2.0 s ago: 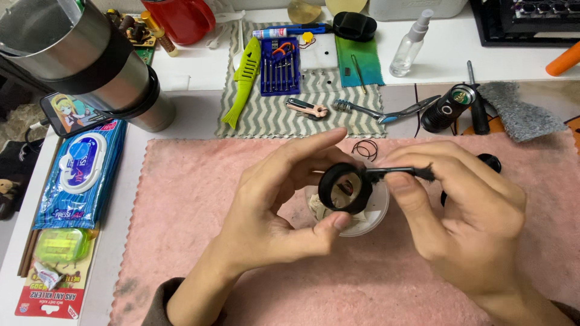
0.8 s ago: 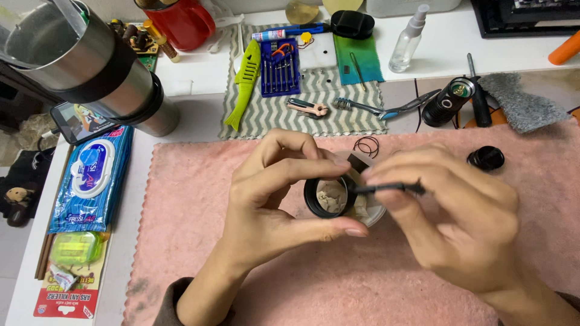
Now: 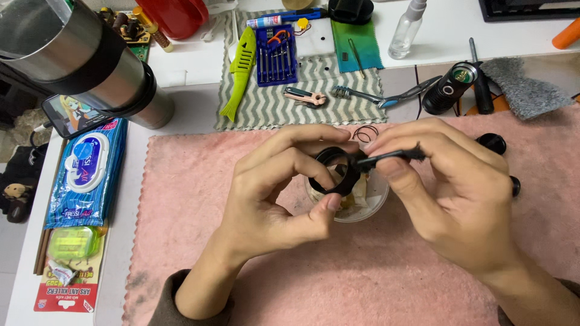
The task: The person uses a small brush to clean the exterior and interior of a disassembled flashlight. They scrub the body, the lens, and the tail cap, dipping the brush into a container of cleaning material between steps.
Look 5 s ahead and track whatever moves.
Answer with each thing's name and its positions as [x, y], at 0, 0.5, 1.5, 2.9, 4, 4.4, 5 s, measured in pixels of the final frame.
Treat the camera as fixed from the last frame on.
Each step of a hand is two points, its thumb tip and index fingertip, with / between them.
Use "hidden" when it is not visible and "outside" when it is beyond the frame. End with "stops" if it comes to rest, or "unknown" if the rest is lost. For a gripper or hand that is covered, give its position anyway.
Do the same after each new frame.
black flashlight bezel ring: [334, 172] [351, 164] [344, 158] [348, 171] [337, 173] [339, 172] [346, 176]
small black brush: [390, 158] [405, 141] [386, 176] [395, 172] [397, 136] [403, 145] [426, 160]
left hand: [341, 194]/[331, 186] [343, 190]/[343, 182] [347, 186]/[332, 181] [338, 183]/[351, 188] [349, 202]/[332, 173] [353, 197]/[330, 156] [357, 222]/[330, 154]
right hand: [380, 161]/[371, 162] [397, 145]/[377, 148] [379, 170]/[378, 164] [389, 165]/[387, 159] [401, 138]/[388, 119] [405, 143]/[388, 130] [423, 141]/[395, 148]

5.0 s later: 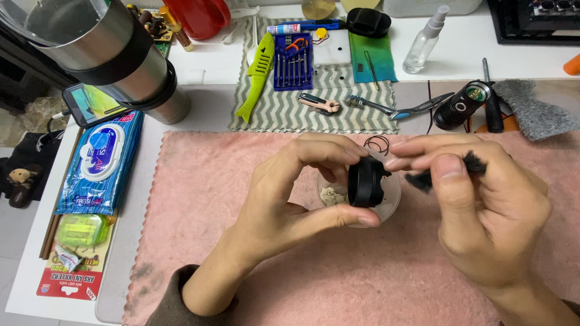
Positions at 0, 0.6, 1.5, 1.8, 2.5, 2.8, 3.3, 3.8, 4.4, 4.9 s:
black flashlight bezel ring: [365, 182] [362, 175] [491, 95] [512, 81] [482, 90] [479, 90] [481, 89] [477, 93] stops
small black brush: [444, 172] [489, 141] [557, 93] hidden hidden hidden hidden [563, 54] [484, 131] [517, 130]
clear plastic cup with scraps: [359, 188] [359, 188] [359, 188] [359, 188] [359, 188] [359, 188] [359, 188] [359, 188] [337, 168] [339, 159]
left hand: [374, 226]/[352, 159] [369, 203]/[355, 154] [381, 251]/[357, 148] [377, 247]/[358, 149] [374, 244]/[358, 148] [373, 247]/[361, 148] [373, 246]/[361, 147] [365, 255]/[358, 131] [345, 208]/[336, 101] [351, 199]/[334, 101]
right hand: [442, 153]/[413, 159] [450, 149]/[422, 127] [481, 122]/[487, 72] [501, 106]/[502, 72] [470, 111]/[473, 89] [465, 115]/[470, 98] [456, 119]/[468, 91] [504, 62]/[504, 35] [448, 125]/[445, 120] [480, 123]/[466, 125]

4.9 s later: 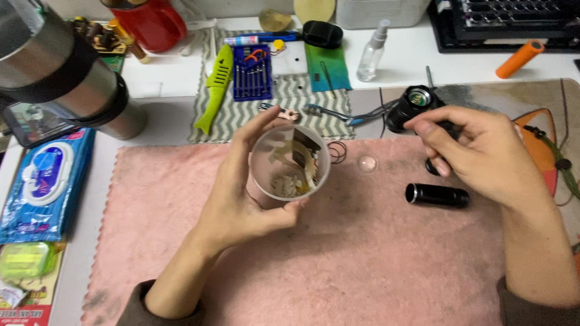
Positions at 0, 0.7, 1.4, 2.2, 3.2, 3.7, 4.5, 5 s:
small black brush: [450, 130] hidden hidden [422, 140] [419, 144] [418, 146] [399, 181] [392, 165]
clear plastic cup with scraps: [288, 166] [295, 157] [295, 159] [347, 205] stops
clear round flashlight lens: [367, 164] [367, 164] [373, 164] [391, 136] [333, 197] [330, 197] stops
left hand: [302, 205]/[280, 110] [316, 198]/[278, 108] [320, 204]/[276, 107] [342, 263]/[329, 147] [331, 228]/[326, 167] [336, 226]/[319, 181] [330, 222]/[321, 170] [332, 226]/[325, 170]
right hand: [420, 125]/[410, 127] [388, 150]/[369, 135] [366, 173]/[360, 143] [395, 137]/[395, 121] [344, 215]/[348, 181] [410, 170]/[410, 129] [374, 197]/[393, 177] [393, 173]/[394, 162]

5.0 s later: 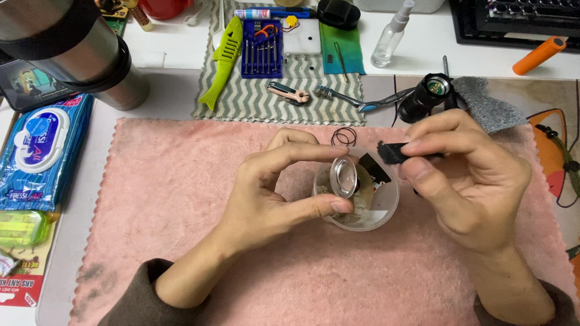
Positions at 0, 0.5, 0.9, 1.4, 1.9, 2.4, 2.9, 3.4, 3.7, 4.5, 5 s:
small black brush: [410, 152] [381, 170] [372, 187] [371, 170] [371, 186] [369, 191] [368, 168] [362, 198] [362, 200] [408, 151] [401, 154]
clear round flashlight lens: [343, 177] [346, 179] [347, 180] [345, 181] [342, 179] [341, 179] [341, 180] [338, 177] [336, 174] [322, 180] [325, 183]
left hand: [343, 210]/[340, 151] [345, 209]/[343, 156] [346, 212]/[347, 160] [346, 217]/[347, 166] [343, 208]/[345, 164] [340, 207]/[344, 166] [339, 212]/[341, 169] [338, 208]/[338, 158] [334, 205]/[334, 154] [315, 218]/[318, 152] [320, 220]/[313, 164]
right hand: [410, 160]/[412, 149] [372, 171]/[384, 161] [364, 185]/[368, 176] [369, 169]/[374, 163] [360, 187]/[360, 176] [355, 185]/[357, 176] [358, 179]/[361, 172] [358, 203]/[362, 190] [360, 199]/[364, 190] [402, 147]/[413, 144] [395, 150]/[406, 147]

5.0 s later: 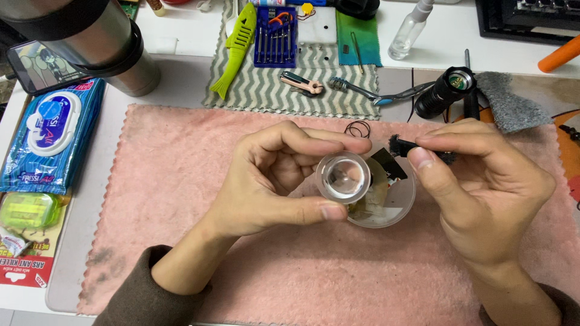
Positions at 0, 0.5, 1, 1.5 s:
small black brush: [421, 150] [422, 151] [414, 166] [413, 172]
clear round flashlight lens: [343, 177] [339, 163] [347, 164] [346, 168]
left hand: [337, 216]/[332, 158] [346, 196]/[346, 134] [356, 195]/[350, 130] [355, 201]/[350, 140]
right hand: [414, 146]/[428, 144] [415, 147]/[427, 145] [407, 156]/[421, 155] [400, 162]/[429, 158]

